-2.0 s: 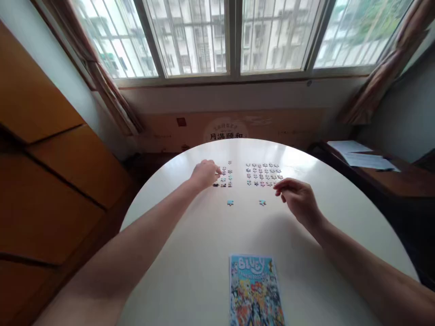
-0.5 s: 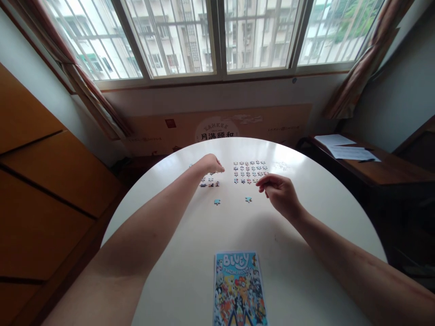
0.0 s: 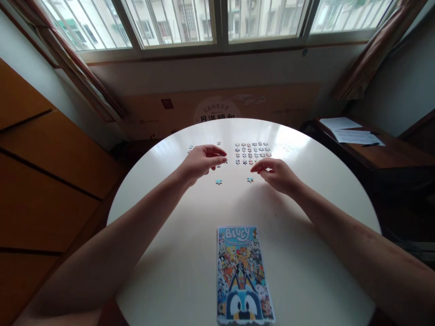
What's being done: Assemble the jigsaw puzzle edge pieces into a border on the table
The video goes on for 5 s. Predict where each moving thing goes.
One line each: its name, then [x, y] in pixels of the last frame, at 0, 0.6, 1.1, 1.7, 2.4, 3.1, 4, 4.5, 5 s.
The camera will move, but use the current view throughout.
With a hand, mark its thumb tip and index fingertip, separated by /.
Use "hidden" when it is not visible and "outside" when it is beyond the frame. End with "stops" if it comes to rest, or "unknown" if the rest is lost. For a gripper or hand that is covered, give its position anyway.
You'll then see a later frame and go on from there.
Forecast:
light blue jigsaw edge piece: [225, 160] [218, 170] [220, 172] [220, 171] [226, 175] [229, 176] [227, 176] [227, 176] [231, 179]
left hand: [226, 161]/[226, 158] [218, 172]/[217, 170] [220, 174]/[219, 171] [218, 174]/[220, 170] [223, 179]/[226, 173] [227, 179]/[228, 174] [226, 180]/[227, 174] [225, 180]/[227, 174] [230, 184]/[232, 177]
right hand: [263, 174]/[251, 173] [258, 177]/[253, 177] [255, 180]/[249, 180] [254, 180]/[248, 180] [254, 168]/[251, 168] [256, 176]/[251, 175] [259, 172]/[253, 172] [258, 176]/[252, 176] [252, 175]/[246, 174]

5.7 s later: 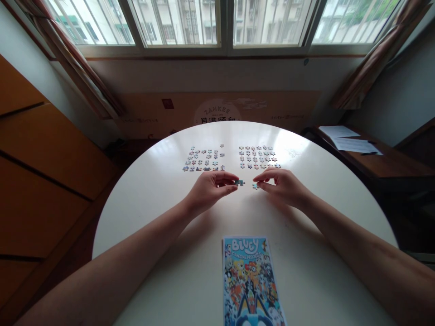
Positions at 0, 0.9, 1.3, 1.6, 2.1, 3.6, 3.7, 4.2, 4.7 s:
light blue jigsaw edge piece: [240, 183] [241, 188] [245, 186] [248, 187] stops
left hand: [239, 189]/[240, 181] [236, 191]/[240, 186] [242, 188]/[245, 185] [249, 186]/[250, 184] [248, 187]/[249, 186] [247, 189]/[249, 190] [248, 191]/[250, 194] [248, 194]/[254, 193] [240, 188]/[249, 186]

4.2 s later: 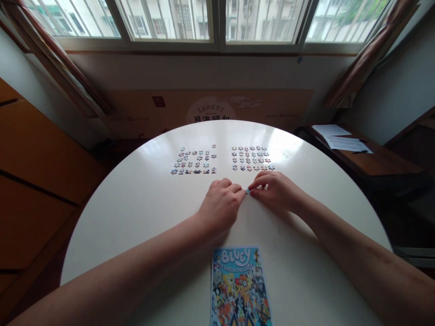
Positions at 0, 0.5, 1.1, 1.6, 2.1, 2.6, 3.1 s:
left hand: [240, 199]/[247, 198] [232, 193]/[242, 190] [231, 196]/[239, 195] [229, 191]/[235, 192] [227, 189]/[237, 190] [229, 192]/[240, 193] [237, 193]/[240, 196]

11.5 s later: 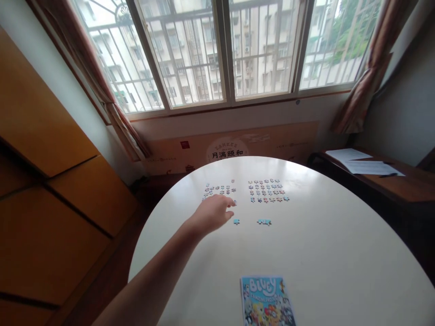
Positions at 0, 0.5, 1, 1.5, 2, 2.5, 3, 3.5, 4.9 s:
light blue jigsaw edge piece: hidden [229, 198] [229, 198] [229, 198] [231, 195] [232, 195] [244, 198] [254, 222] [254, 225]
left hand: [231, 213]/[237, 208] [222, 201]/[225, 201] [221, 194]/[223, 194] [226, 200]/[229, 200] [228, 200]/[229, 198] [230, 199]/[230, 198] [244, 201]/[240, 198] [253, 222]/[256, 221] [253, 224]/[259, 222]

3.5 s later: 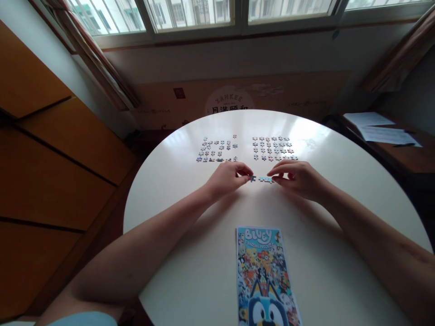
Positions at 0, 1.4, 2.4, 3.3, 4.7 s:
light blue jigsaw edge piece: [252, 178] [251, 182] [257, 179] stops

